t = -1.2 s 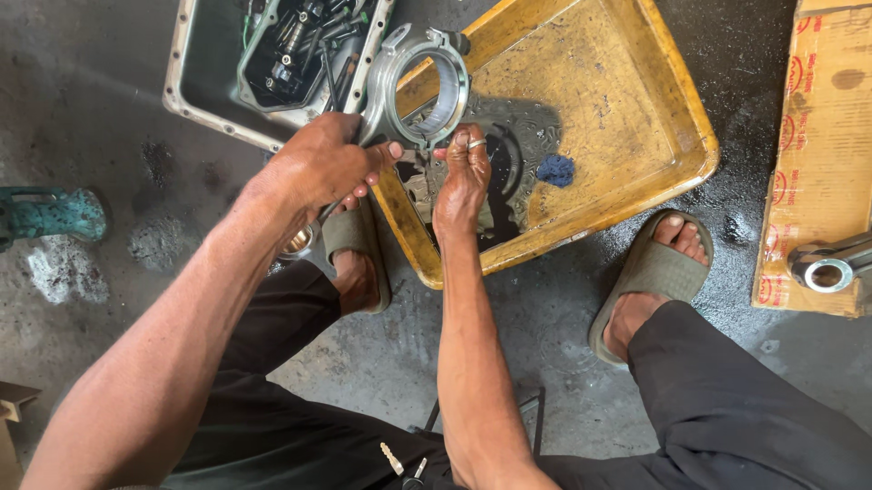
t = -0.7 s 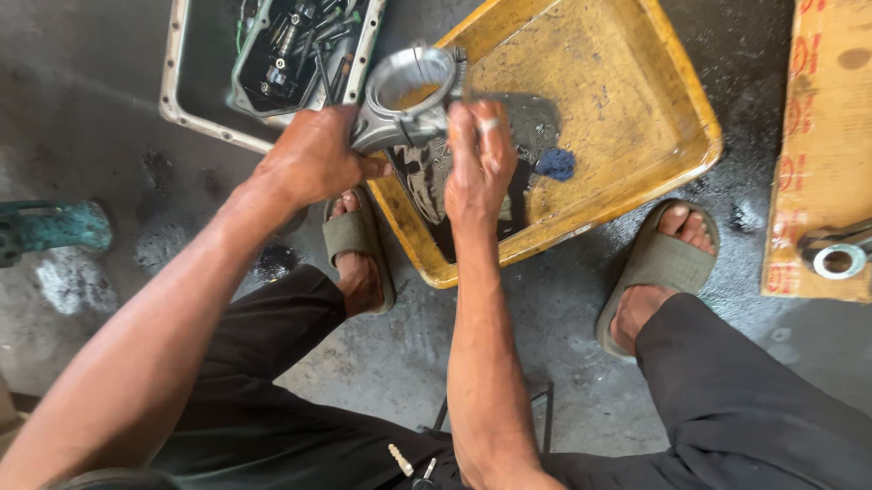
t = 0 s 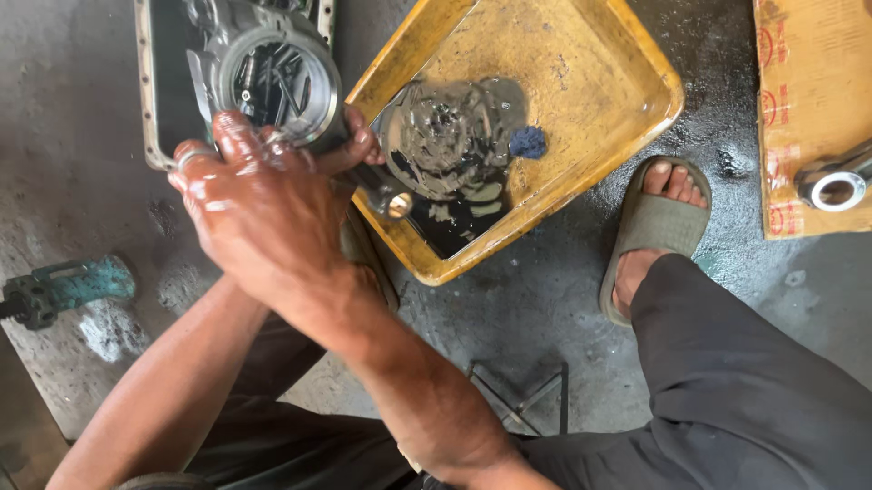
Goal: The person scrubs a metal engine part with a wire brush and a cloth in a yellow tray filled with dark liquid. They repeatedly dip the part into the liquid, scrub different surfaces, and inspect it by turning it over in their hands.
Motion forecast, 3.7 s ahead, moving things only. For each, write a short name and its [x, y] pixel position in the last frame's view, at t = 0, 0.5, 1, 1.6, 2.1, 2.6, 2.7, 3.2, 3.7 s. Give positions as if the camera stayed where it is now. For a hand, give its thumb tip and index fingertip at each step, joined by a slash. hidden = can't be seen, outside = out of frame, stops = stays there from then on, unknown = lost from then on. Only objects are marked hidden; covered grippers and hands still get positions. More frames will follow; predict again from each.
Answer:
metal connecting rod: [313, 132] [228, 114] [353, 162] [381, 164] [500, 161] [838, 167] outside [842, 173] [832, 177]
left hand: [270, 138]/[240, 158] [210, 84]/[275, 70] [351, 157]/[374, 163] [396, 171]/[405, 174] [528, 188]/[523, 192] [549, 135]/[575, 112] [511, 108]/[542, 96] [438, 48]/[457, 44] [407, 59]/[422, 49]
right hand: [185, 173]/[195, 155] [413, 87]/[408, 99] [397, 141]/[397, 136] [447, 99]/[461, 73] [551, 179]/[509, 76] outside outside outside/[855, 121] outside/[839, 108]

